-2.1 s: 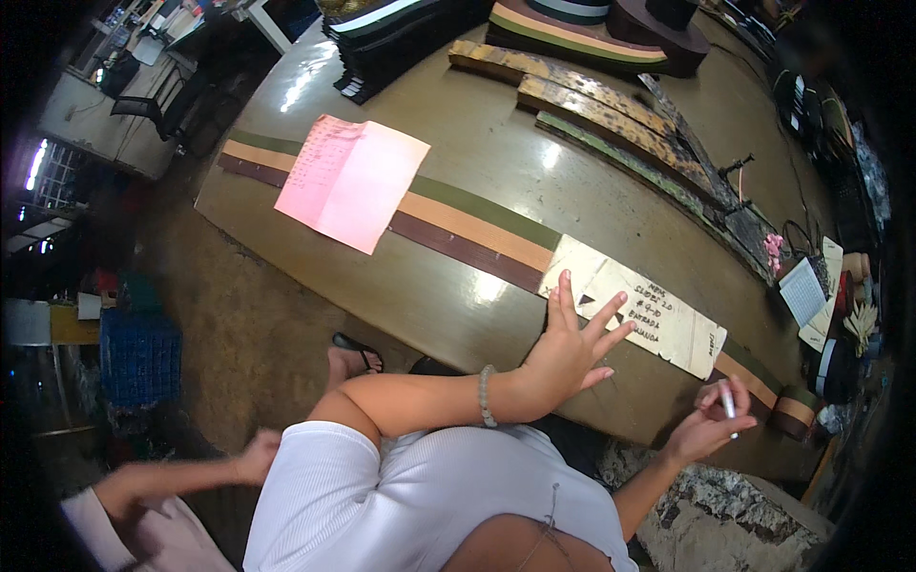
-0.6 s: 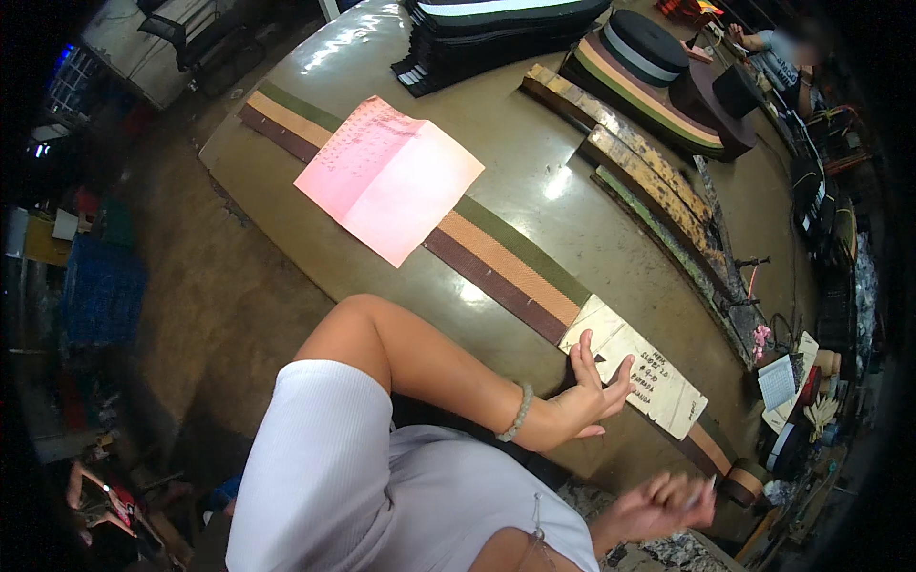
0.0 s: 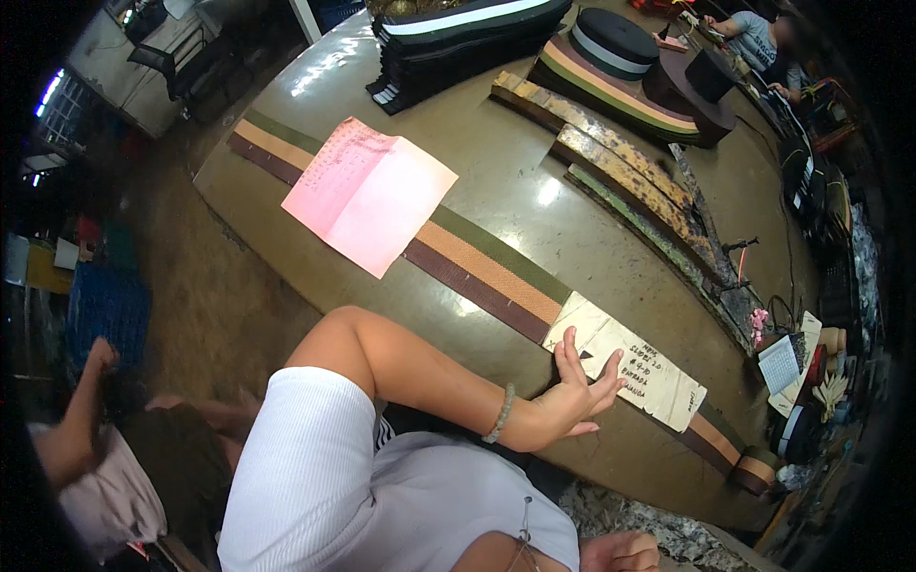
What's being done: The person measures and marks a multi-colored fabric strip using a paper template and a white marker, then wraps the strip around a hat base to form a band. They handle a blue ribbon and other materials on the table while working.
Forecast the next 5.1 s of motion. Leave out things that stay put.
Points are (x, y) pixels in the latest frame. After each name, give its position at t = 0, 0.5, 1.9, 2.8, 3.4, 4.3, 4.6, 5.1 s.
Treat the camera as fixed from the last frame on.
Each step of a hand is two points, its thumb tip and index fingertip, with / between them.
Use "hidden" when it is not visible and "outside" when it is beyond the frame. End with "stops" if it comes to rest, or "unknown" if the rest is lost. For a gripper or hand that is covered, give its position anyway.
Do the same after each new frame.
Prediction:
cream paper template with writing: (627, 360) (623, 351) (635, 290) (637, 302) (648, 298) (654, 303) stops
white marker: (708, 496) (709, 507) (717, 347) (713, 382) (723, 386) (711, 346) stops
pink paper sheet: (369, 194) (369, 194) (369, 194) (369, 194) (369, 194) (476, 180) (572, 155) (496, 186)
left hand: (592, 424)/(623, 376) (588, 420)/(620, 369) (616, 342)/(630, 295) (601, 320)/(614, 278) (610, 303)/(622, 265) (465, 211)/(463, 173) (525, 178)/(543, 160) (543, 227)/(532, 184)
right hand: outside (679, 530)/(686, 509) (705, 375)/(714, 346) (706, 369)/(707, 373) (711, 374)/(712, 373) (693, 341)/(703, 328) (656, 346)/(662, 333) (659, 298)/(668, 282)

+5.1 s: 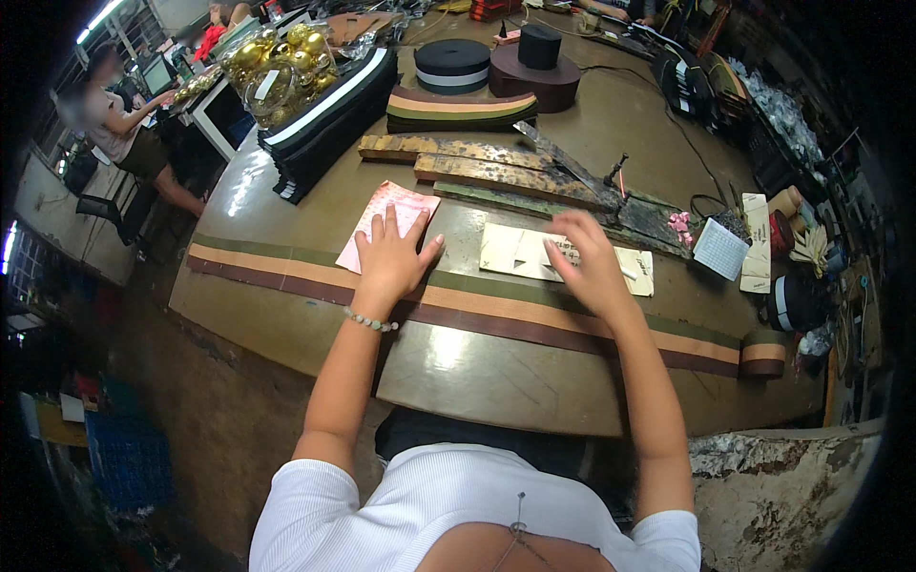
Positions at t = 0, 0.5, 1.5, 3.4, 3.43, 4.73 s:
pink paper sheet: (389, 226) (393, 223) (411, 214) stops
roll of green, tan and brown striped webbing: (763, 353) (763, 353) (763, 353) (480, 272) (478, 272) (552, 363)
left hand: (437, 241)/(420, 213) (434, 260)/(429, 228) (474, 264)/(470, 223) (475, 322)/(452, 229) (473, 317)/(449, 227) (507, 418)/(517, 312)
right hand: (550, 250)/(553, 233) (471, 186)/(483, 138) (477, 181)/(483, 146) (571, 345)/(597, 267) (559, 346)/(584, 261) (557, 416)/(571, 313)

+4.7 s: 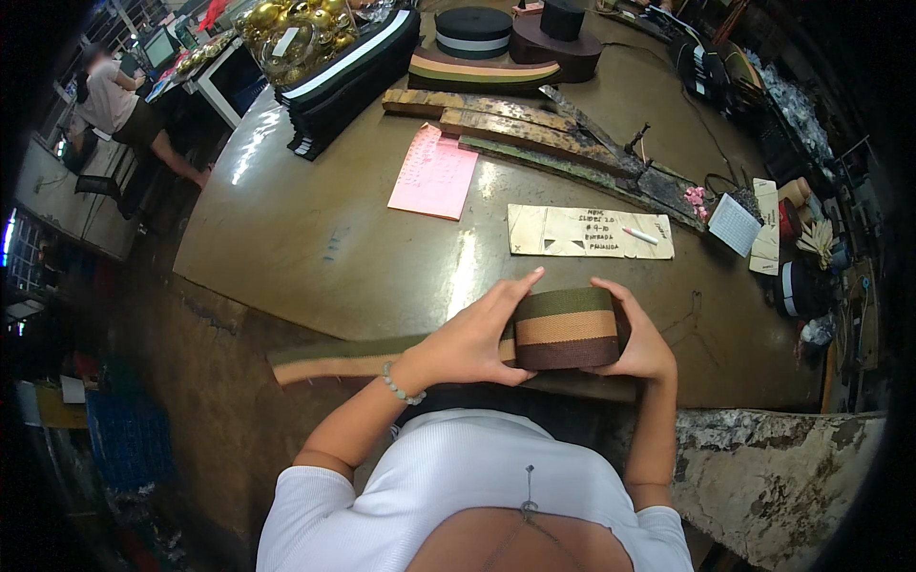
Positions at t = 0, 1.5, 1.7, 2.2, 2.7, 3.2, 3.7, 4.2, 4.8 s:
roll of green, tan and brown striped webbing: (565, 329) (492, 324) (504, 336) (503, 340) (493, 335) (528, 331) (524, 332) (565, 329) (574, 304)
left hand: (530, 376)/(544, 267) (457, 363)/(476, 264) (473, 371)/(508, 285) (469, 376)/(502, 289) (456, 372)/(478, 284) (495, 372)/(521, 273) (512, 366)/(542, 276) (571, 357)/(613, 267) (561, 354)/(574, 295)
right hand: (581, 376)/(596, 271) (513, 381)/(529, 291) (524, 383)/(531, 290) (529, 386)/(518, 294) (521, 385)/(514, 299) (533, 374)/(562, 287) (533, 339)/(561, 334) (576, 317)/(598, 332) (616, 294)/(622, 295)

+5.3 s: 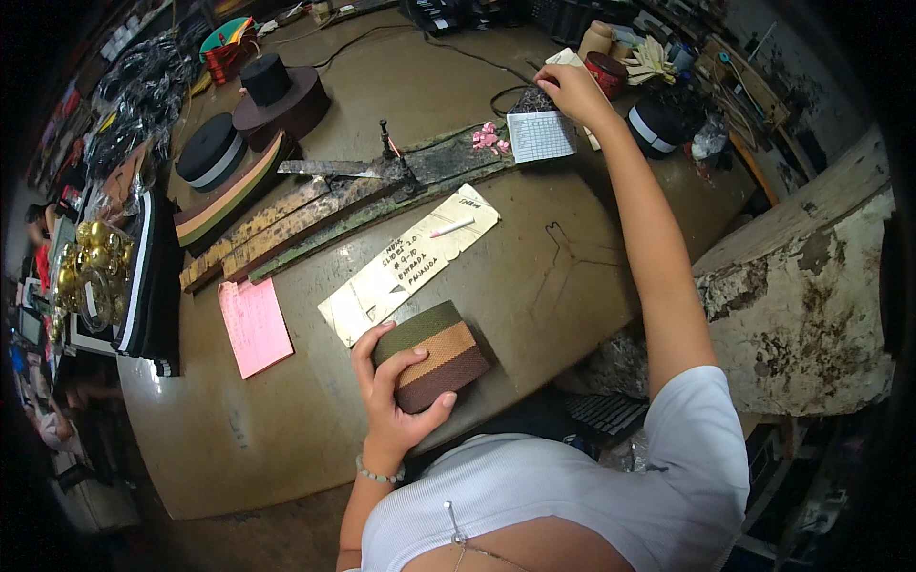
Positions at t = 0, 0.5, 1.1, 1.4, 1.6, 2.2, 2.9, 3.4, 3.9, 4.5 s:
roll of green, tan and brown striped webbing: (431, 356) (411, 364) (414, 361) (415, 361) (414, 361) (411, 364) (406, 367) (405, 363) (555, 297) (556, 274)
left hand: (455, 395)/(415, 354) (432, 407)/(391, 364) (435, 403)/(399, 356) (439, 400)/(406, 352) (439, 399)/(406, 352) (435, 403)/(402, 356) (427, 406)/(392, 361) (368, 366)/(368, 328) (473, 363)/(477, 332) (499, 357)/(495, 318)
right hand: (537, 83)/(536, 78) (542, 93)/(543, 88) (542, 89)/(541, 82) (469, 327)/(457, 321) (460, 343)/(447, 330) (459, 359)/(437, 336) (464, 374)/(434, 354) (458, 424)/(434, 381) (575, 317)/(600, 259) (595, 255)/(575, 243)

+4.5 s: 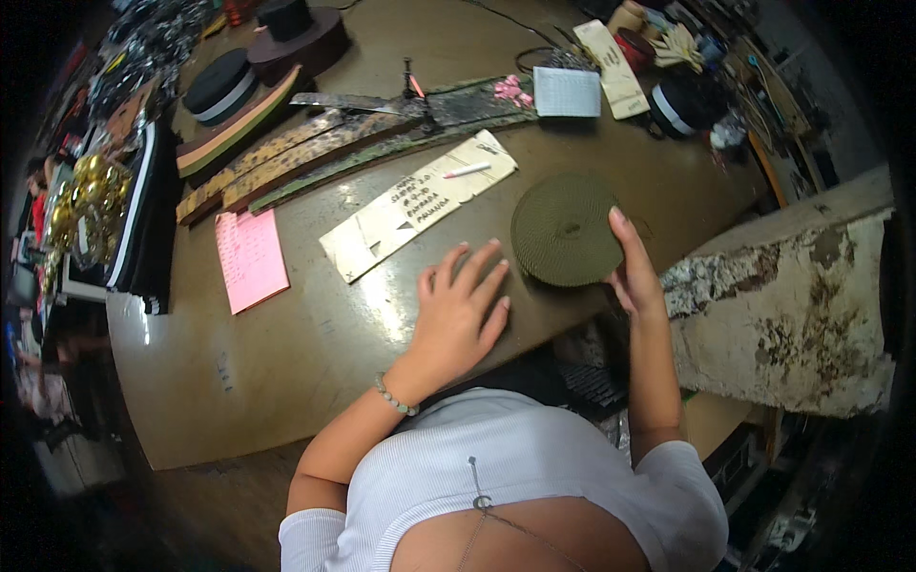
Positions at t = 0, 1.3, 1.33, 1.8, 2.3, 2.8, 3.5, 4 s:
roll of green, tan and brown striped webbing: (570, 229) (530, 238) (527, 238) (250, 91) (208, 69) (208, 69) (208, 69) hidden
wooden drawer: hidden hidden hidden hidden hidden (534, 325) (547, 356) (553, 374)
left hand: (503, 307)/(503, 266) (525, 319)/(510, 281) (524, 319)/(510, 282) (358, 348)/(358, 325) (341, 353)/(340, 338) (448, 354)/(454, 334) (469, 428)/(484, 414) (439, 430)/(451, 424)
right hand: (612, 214)/(590, 201) (537, 258)/(579, 195) (537, 258)/(579, 195) (287, 56)/(291, 64) (235, 73)/(241, 95) (565, 309)/(543, 304) (599, 370)/(584, 359) (469, 371)/(474, 361)

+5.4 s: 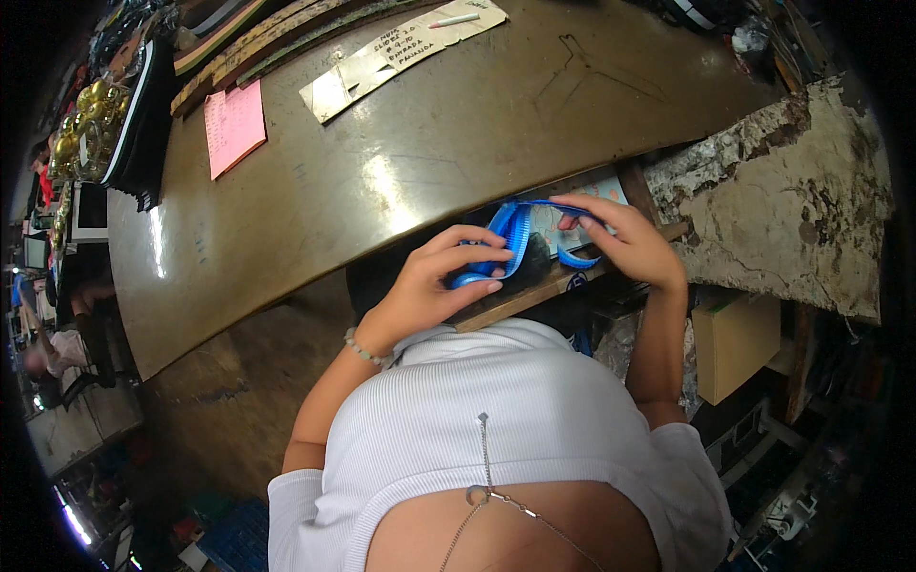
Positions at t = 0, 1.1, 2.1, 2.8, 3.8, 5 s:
blue ribbon: (505, 236) (418, 177) (153, 189) (62, 238) (156, 167) (240, 10)
blue ribbon: (575, 246) (520, 297) (545, 295) (644, 233) (578, 247) outside
short black strip: hidden hidden (238, 307) (609, 201) hidden hidden
left hand: (491, 285)/(505, 258) (383, 151)/(402, 182) (92, 146)/(112, 154) (41, 187)/(53, 162) (123, 148)/(144, 146) outside
right hand: (582, 221)/(558, 200) (506, 278)/(490, 261) (529, 291)/(512, 254) (647, 229)/(621, 193) (562, 226)/(555, 196) outside

